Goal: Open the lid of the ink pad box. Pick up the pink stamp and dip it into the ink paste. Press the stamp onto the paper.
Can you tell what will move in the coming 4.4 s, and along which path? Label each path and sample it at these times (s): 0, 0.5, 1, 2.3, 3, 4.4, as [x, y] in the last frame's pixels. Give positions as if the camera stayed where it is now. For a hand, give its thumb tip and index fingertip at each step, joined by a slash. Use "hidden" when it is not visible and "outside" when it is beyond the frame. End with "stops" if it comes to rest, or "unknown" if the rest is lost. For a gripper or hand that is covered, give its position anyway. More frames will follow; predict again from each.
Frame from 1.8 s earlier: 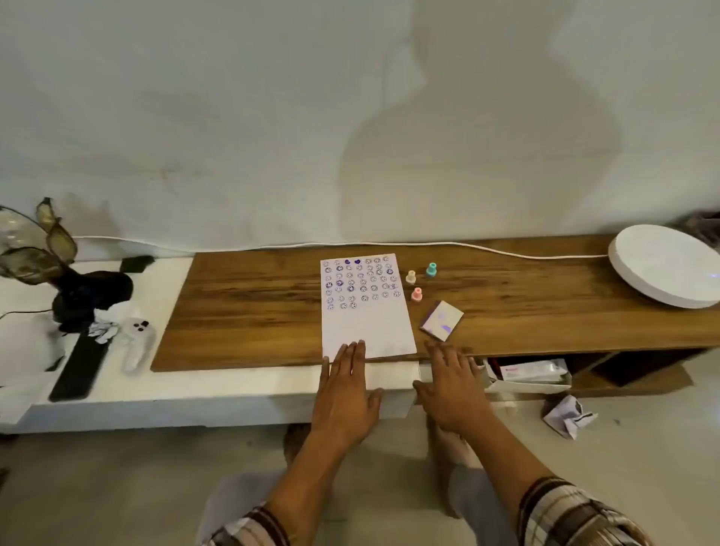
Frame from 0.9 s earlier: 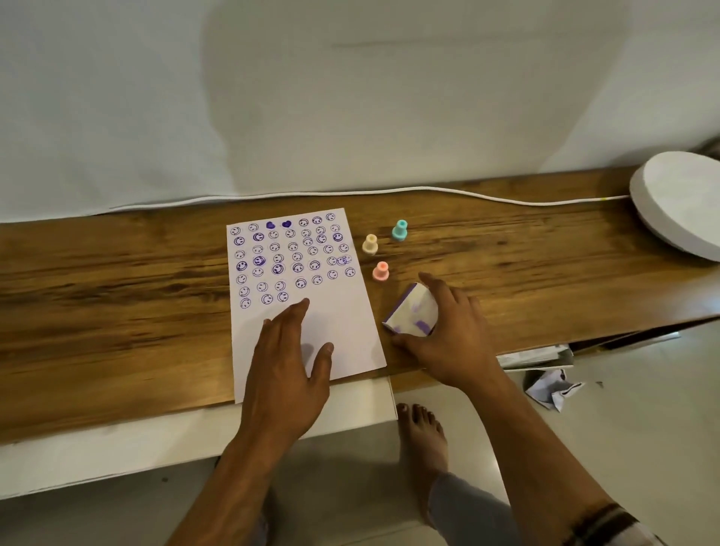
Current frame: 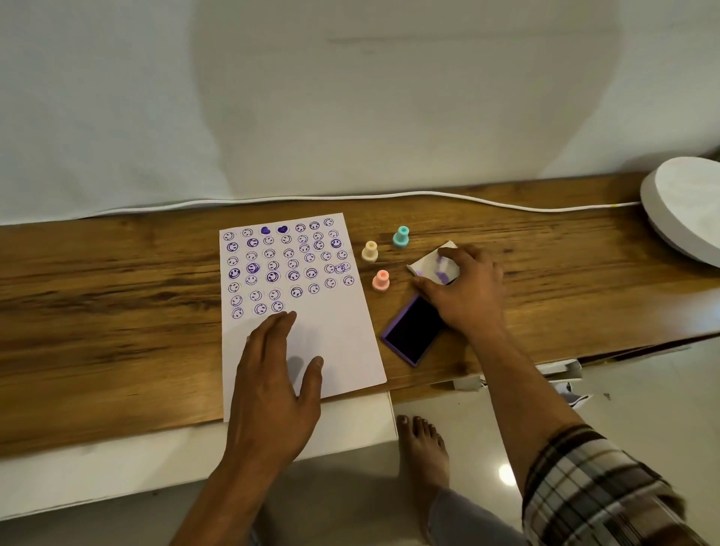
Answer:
pink stamp: [381, 280] [381, 280] [354, 333] [412, 318] [408, 326] [299, 298]
small pink stamp cap: hidden hidden [339, 337] [289, 330] [288, 333] [278, 337]
left hand: [322, 362]/[289, 317] [323, 361]/[300, 321] [327, 351]/[314, 312] [289, 337]/[286, 321] [289, 340]/[284, 324] [281, 339]/[275, 327]
right hand: [415, 276]/[443, 247] [381, 279]/[388, 262] [355, 339]/[353, 317] [410, 321]/[413, 304] [410, 347]/[416, 319] [307, 298]/[295, 283]

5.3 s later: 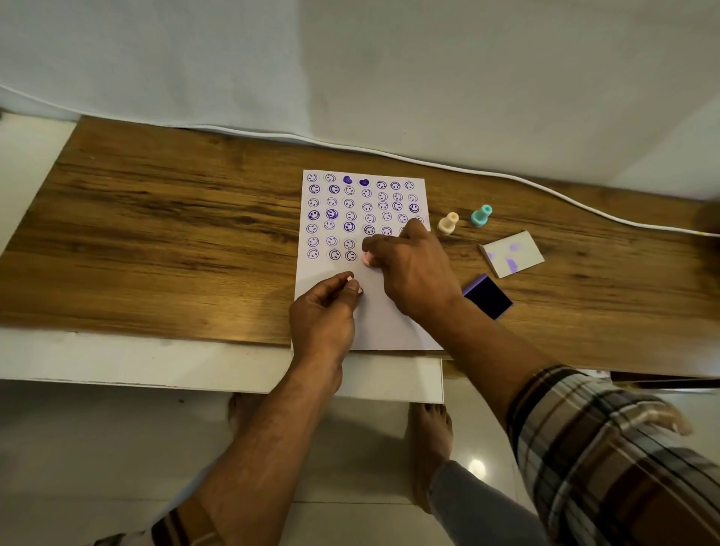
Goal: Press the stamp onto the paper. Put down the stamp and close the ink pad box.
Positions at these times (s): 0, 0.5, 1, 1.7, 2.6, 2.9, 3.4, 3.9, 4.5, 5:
white ink pad lid with purple stains: [513, 253] [513, 253] [513, 253] [513, 253] [513, 253] [515, 252] [523, 250] [487, 302] [481, 307] [429, 308]
purple ink pad base: [487, 297] [487, 297] [487, 297] [487, 297] [487, 297] [487, 297] [487, 297] [487, 297] [494, 298] [448, 302]
pink stamp: [369, 258] [425, 240] [422, 287] [420, 294] [464, 259] stops
small pink stamp cap: [353, 283] [356, 275] [400, 287] [408, 297] hidden hidden hidden hidden hidden hidden
left hand: [355, 284]/[349, 272] [360, 282]/[354, 266] [398, 297]/[395, 280] [406, 302]/[405, 286] [371, 285]/[375, 263] [354, 282]/[368, 263] [353, 280]/[369, 262] [354, 279]/[367, 260] [379, 284]/[389, 273] [422, 314]/[422, 313]
right hand: [381, 254]/[369, 241] [422, 242]/[427, 226] [429, 297]/[433, 272] [424, 298]/[427, 280] [479, 249]/[495, 229] [497, 254]/[541, 225] [495, 258]/[555, 230] [461, 318]/[514, 271] [446, 324]/[498, 272] [404, 343]/[438, 272]

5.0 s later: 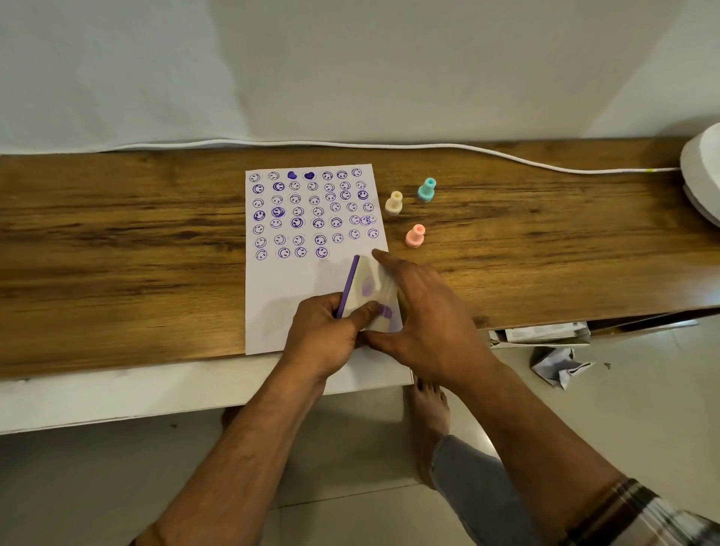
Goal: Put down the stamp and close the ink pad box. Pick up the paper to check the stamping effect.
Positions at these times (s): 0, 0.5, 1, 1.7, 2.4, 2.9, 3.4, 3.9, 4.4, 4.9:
white ink pad lid with purple stains: [371, 293] [386, 289] [461, 272] [450, 261] stops
purple ink pad base: [349, 286] [365, 278] [440, 267] [398, 237] [398, 237] [398, 237] [398, 237] [398, 237] [398, 237] hidden
white paper with purple stamp marks: [318, 253] [318, 253] [318, 253] [318, 253] [313, 248] [315, 213] [317, 210] [318, 212] [317, 213] [312, 244]
left hand: [374, 299]/[375, 298] [380, 298]/[364, 283] [325, 278]/[318, 268] [305, 290]/[237, 263] [262, 283]/[261, 273] [262, 268]/[260, 259] [263, 264]/[258, 255] [263, 262]/[256, 252] [263, 266]/[253, 254] [267, 290]/[235, 257]
right hand: [359, 331]/[381, 254] [403, 281]/[408, 262] [472, 255]/[482, 246] [331, 317]/[345, 279] [342, 300]/[357, 262] [388, 255]/[392, 252] [389, 253]/[393, 249] [391, 252]/[395, 246] [389, 253]/[393, 248] [371, 252]/[386, 232]

